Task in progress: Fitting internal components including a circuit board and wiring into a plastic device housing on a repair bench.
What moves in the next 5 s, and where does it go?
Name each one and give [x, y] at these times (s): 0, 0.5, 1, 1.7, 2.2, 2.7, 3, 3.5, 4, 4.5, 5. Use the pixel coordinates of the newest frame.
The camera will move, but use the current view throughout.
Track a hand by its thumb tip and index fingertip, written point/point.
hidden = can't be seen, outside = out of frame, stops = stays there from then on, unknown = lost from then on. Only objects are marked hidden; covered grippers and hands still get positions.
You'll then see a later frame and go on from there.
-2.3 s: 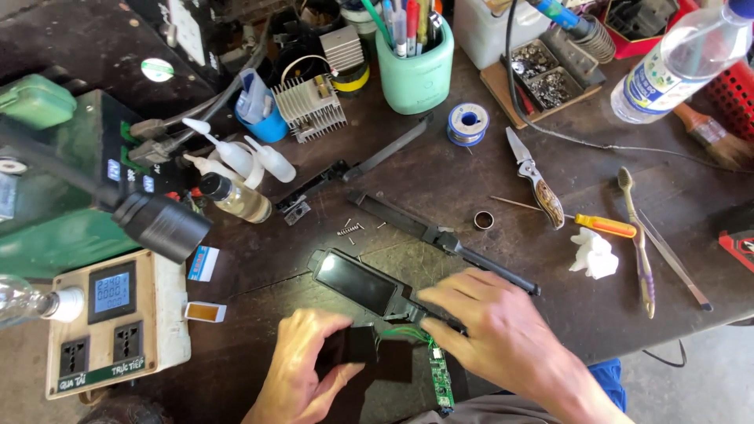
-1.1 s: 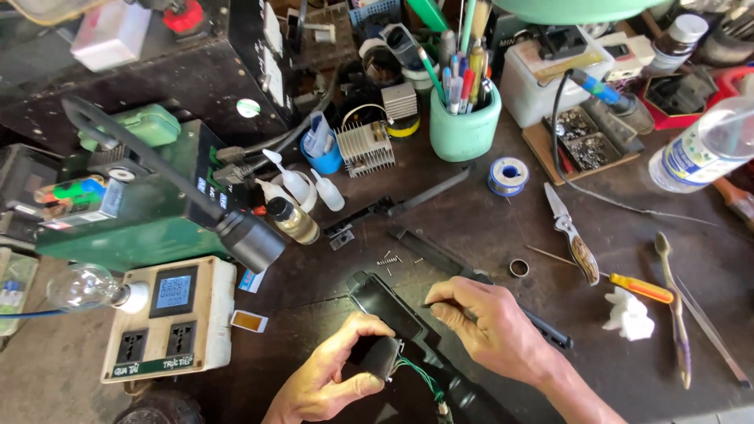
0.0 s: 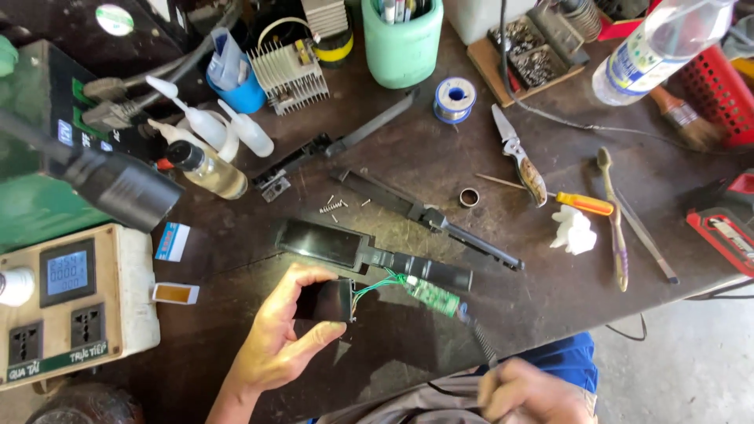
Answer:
black heating plate with green wires: [326, 300] [326, 288] [330, 280] [322, 271] [325, 263] [329, 268] [325, 266] [328, 266] [328, 264] [333, 268] [335, 271]
green circuit board with cord: [435, 298] [435, 244] [438, 274] [424, 286] [418, 281] [423, 281] [424, 281] [426, 281] [428, 281] [442, 285] [440, 283]
left hand: [341, 322]/[336, 281] [335, 307]/[331, 265] [340, 292]/[336, 261] [337, 275]/[337, 262] [327, 261]/[327, 266] [323, 266]/[322, 264] [329, 269]/[320, 267] [330, 268]/[322, 266] [332, 266]/[324, 266] [339, 272]/[333, 269] [343, 277]/[339, 270]
right hand: [492, 413]/[487, 419] [505, 297]/[504, 292] [475, 282]/[477, 282] [353, 225]/[349, 225] [357, 230]/[347, 240] [359, 231]/[348, 239] [360, 238]/[347, 241] [361, 235]/[351, 247] [370, 241]/[355, 252] [370, 247]/[368, 255] [374, 257]/[373, 259]

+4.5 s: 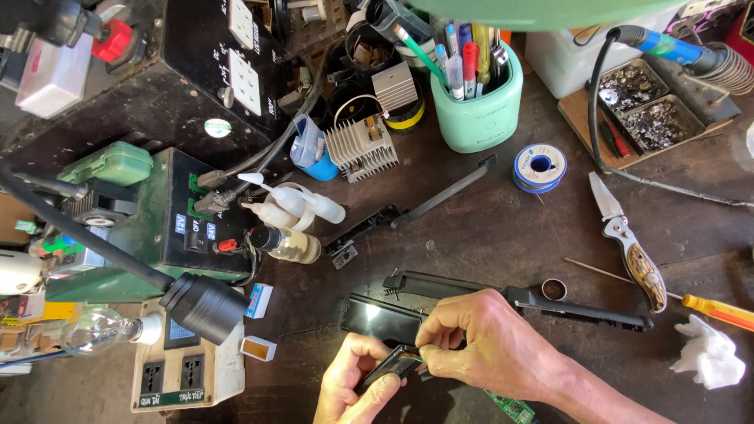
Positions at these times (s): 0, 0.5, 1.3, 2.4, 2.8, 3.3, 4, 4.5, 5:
black heating plate with green wires: [390, 367] [391, 373] [389, 372] [406, 412] [428, 422] outside [428, 420] [433, 415] [441, 413]
green circuit board with cord: [511, 408] [510, 406] [512, 411] [509, 403] [508, 401] [509, 408] [508, 398] [509, 394] [515, 389]
left hand: [394, 377]/[391, 365] [398, 383]/[396, 370] [396, 379]/[395, 370] outside/[403, 423] outside outside outside outside outside
right hand: [429, 352]/[425, 363] [433, 364]/[430, 368] [423, 361]/[419, 364] outside/[437, 415] outside outside outside/[453, 412] outside/[461, 400] [465, 420]/[465, 404]

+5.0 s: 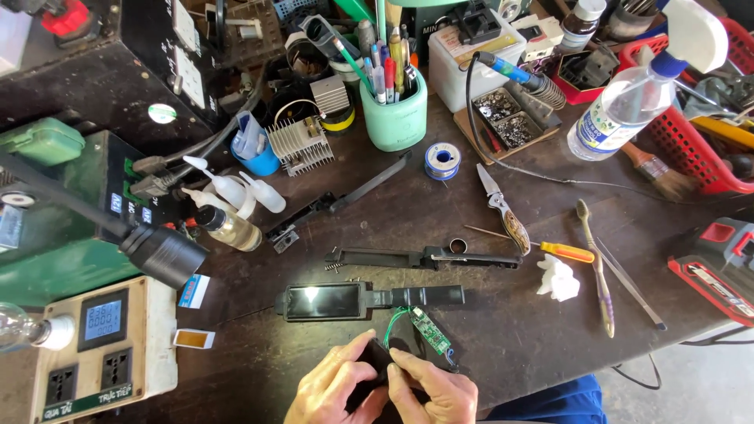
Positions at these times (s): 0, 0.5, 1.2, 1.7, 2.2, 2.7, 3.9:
black heating plate with green wires: [373, 363] [368, 369] [364, 381] [358, 391] [357, 393] [355, 396] [356, 382]
green circuit board with cord: [430, 331] [426, 335] [425, 337] [423, 334] [418, 336] stops
long black plastic housing half: [426, 257] [425, 261] [337, 309] [365, 327] [362, 330] [365, 336] [371, 319]
left hand: [385, 380]/[371, 378] [375, 266]/[382, 245] [312, 367]/[328, 334] [328, 378]/[351, 348] [323, 384]/[350, 345] [322, 391]/[353, 349] [386, 413]/[344, 348]

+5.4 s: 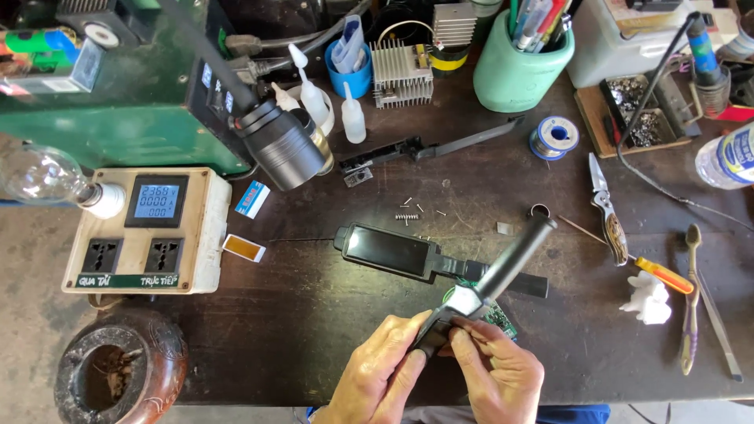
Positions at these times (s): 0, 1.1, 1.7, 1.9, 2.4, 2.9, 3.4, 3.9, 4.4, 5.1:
black heating plate with green wires: [431, 337] [410, 325] [395, 330] [396, 328] [409, 328] [403, 325] [405, 327] [414, 328] [407, 326] [410, 336]
green circuit board with cord: [500, 319] [510, 324] [515, 329] [514, 329] [524, 322] [519, 321] [531, 324] [534, 324] [531, 325] [499, 315]
long black plastic housing half: [464, 303] [451, 279] [452, 281] [454, 280] [457, 286] [454, 286] [453, 289] [457, 294] [451, 292] [455, 300]
left hand: [419, 353]/[433, 313] [425, 353]/[435, 306] [420, 333]/[434, 312] [420, 328]/[435, 312] [426, 342]/[444, 319] [417, 345]/[437, 319] [420, 347]/[440, 318] [428, 353]/[451, 318] [421, 351]/[428, 296] [417, 362]/[433, 348]
right hand: [454, 335]/[449, 324] [457, 347]/[451, 328] [469, 330]/[484, 320] [471, 327]/[468, 315] [480, 315]/[453, 309] [471, 307]/[453, 303] [470, 305]/[472, 299] [481, 307]/[473, 302] [482, 302]/[469, 301] [525, 302]/[525, 299]

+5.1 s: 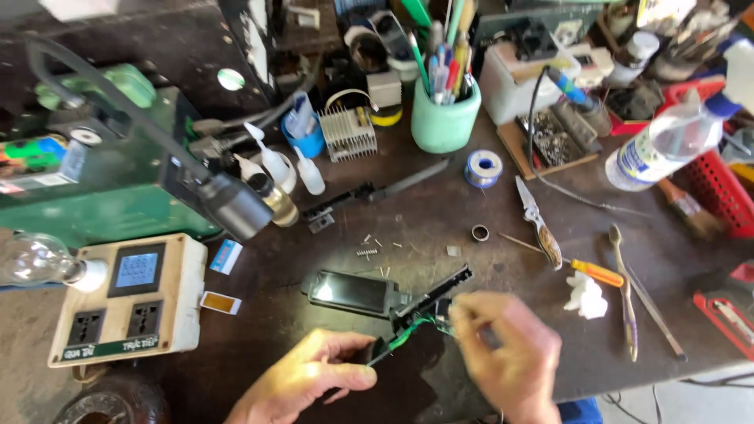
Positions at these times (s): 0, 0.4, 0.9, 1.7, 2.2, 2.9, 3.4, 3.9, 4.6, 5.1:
black heating plate with green wires: [368, 356] [360, 363] [354, 357] [356, 355] [359, 354] [355, 351] [352, 349] [354, 351] [355, 347] [359, 343]
green circuit board with cord: [443, 324] [448, 333] [443, 325] [452, 326] [455, 327] [457, 335] [452, 305] [465, 344] [461, 334] [460, 338]
long black plastic housing half: [404, 317] [397, 321] [393, 315] [397, 316] [399, 317] [399, 315] [397, 309] [401, 337] [408, 361] [401, 365]
long black plastic housing half: [376, 193] [374, 191] [377, 186] [493, 233] [515, 282] [525, 283] stops
left hand: [374, 378]/[391, 365] [370, 384]/[387, 371] [364, 378]/[379, 370] [367, 381]/[383, 339] [370, 383]/[384, 334] [364, 379]/[380, 334] [359, 372]/[384, 332] [358, 372]/[367, 324] [355, 332]/[367, 338] [362, 342]/[369, 318]
right hand: [458, 308]/[456, 304] [396, 195]/[393, 183] [405, 185]/[382, 170] [521, 241]/[507, 231] [534, 301]/[533, 302] [489, 372]/[497, 352] [484, 314]/[495, 275] [480, 361]/[491, 344] [500, 363]/[494, 335] [480, 366]/[492, 340]

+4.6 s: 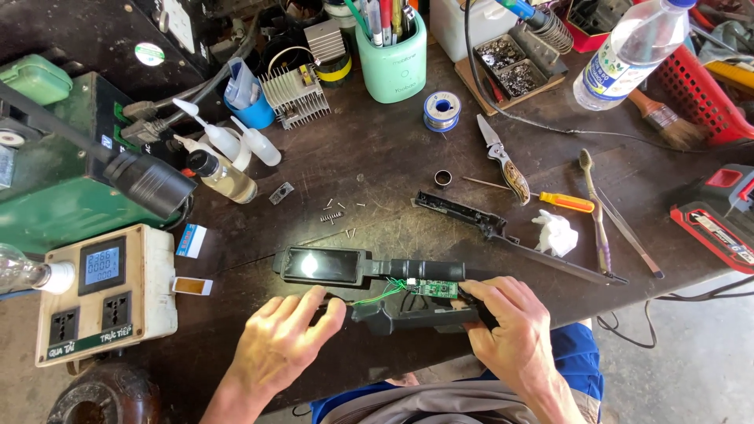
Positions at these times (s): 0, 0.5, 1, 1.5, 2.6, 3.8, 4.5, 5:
black heating plate with green wires: [324, 316] [330, 311] [340, 313] [342, 311] [334, 324] [326, 315] stops
green circuit board with cord: [434, 289] [432, 292] [434, 293] [431, 292] [397, 289] hidden hidden hidden
long black plastic housing half: [379, 322] [374, 326] [378, 325] [383, 317] [350, 321] [345, 316] [343, 313] [349, 315]
left hand: [323, 301]/[334, 305] [334, 309]/[336, 286] [357, 342]/[337, 292] [359, 329]/[345, 293] [348, 325]/[342, 309] [349, 324]/[339, 310] [341, 321]/[337, 303] [340, 321]/[327, 305]
right hand: [474, 311]/[465, 285] [455, 316]/[463, 290] [455, 325]/[465, 297] [451, 318]/[460, 301] [369, 335]/[359, 311] [353, 305]/[365, 309] [338, 315]/[361, 319] [361, 313]/[377, 319]

